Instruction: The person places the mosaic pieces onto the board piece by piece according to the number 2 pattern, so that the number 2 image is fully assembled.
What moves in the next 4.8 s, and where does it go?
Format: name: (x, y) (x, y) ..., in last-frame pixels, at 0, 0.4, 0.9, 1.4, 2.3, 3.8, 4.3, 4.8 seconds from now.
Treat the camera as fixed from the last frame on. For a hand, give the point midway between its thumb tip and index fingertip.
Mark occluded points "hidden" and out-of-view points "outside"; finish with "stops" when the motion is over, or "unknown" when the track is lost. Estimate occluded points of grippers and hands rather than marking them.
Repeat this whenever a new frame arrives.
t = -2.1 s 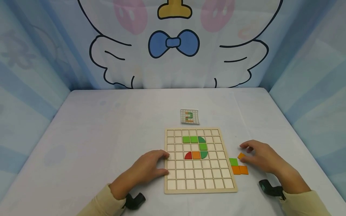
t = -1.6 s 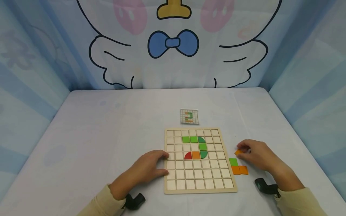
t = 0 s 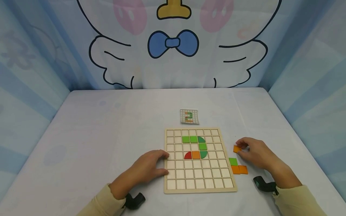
orange square mosaic tile: (237, 149) (235, 148) (229, 149) (219, 149) (202, 153) (190, 164) stops
right hand: (237, 149) (234, 148) (227, 149) (218, 148) (203, 152) (190, 162) stops

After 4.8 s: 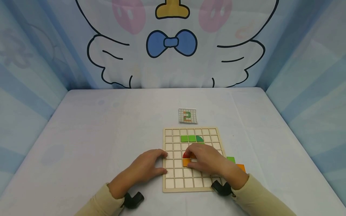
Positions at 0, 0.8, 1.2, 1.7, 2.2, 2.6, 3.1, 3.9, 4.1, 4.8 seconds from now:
green square mosaic tile: (231, 160) (231, 160) (231, 160) (231, 160) (231, 160) (231, 160) (230, 160) (230, 155) (230, 155) (228, 153)
left hand: (168, 163) (168, 163) (168, 163) (168, 164) (170, 174) stops
right hand: (187, 160) (199, 151) (209, 151) (221, 154) (227, 158) (230, 158) (230, 155) (230, 154) (229, 154) (228, 151)

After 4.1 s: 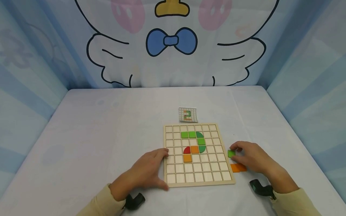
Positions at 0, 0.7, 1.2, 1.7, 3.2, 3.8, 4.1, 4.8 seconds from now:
green square mosaic tile: (231, 154) (229, 151) (216, 153) (204, 158) (189, 169) stops
right hand: (230, 153) (229, 150) (216, 152) (203, 157) (189, 168) (189, 167) (189, 167) (194, 164)

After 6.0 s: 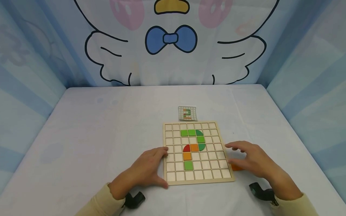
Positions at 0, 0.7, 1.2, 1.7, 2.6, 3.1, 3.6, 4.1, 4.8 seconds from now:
orange square mosaic tile: (235, 168) (235, 168) (234, 164) (234, 161) (224, 155) (213, 158) (205, 160) (199, 163) (198, 164)
right hand: (227, 153) (234, 161) (234, 162) (233, 159) (225, 154) (213, 156) (206, 158) (200, 161) (199, 162)

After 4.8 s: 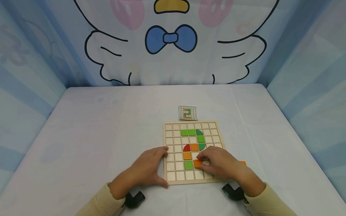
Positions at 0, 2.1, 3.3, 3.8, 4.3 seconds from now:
right hand: (199, 162) (208, 157) (236, 162) (240, 162) (240, 162)

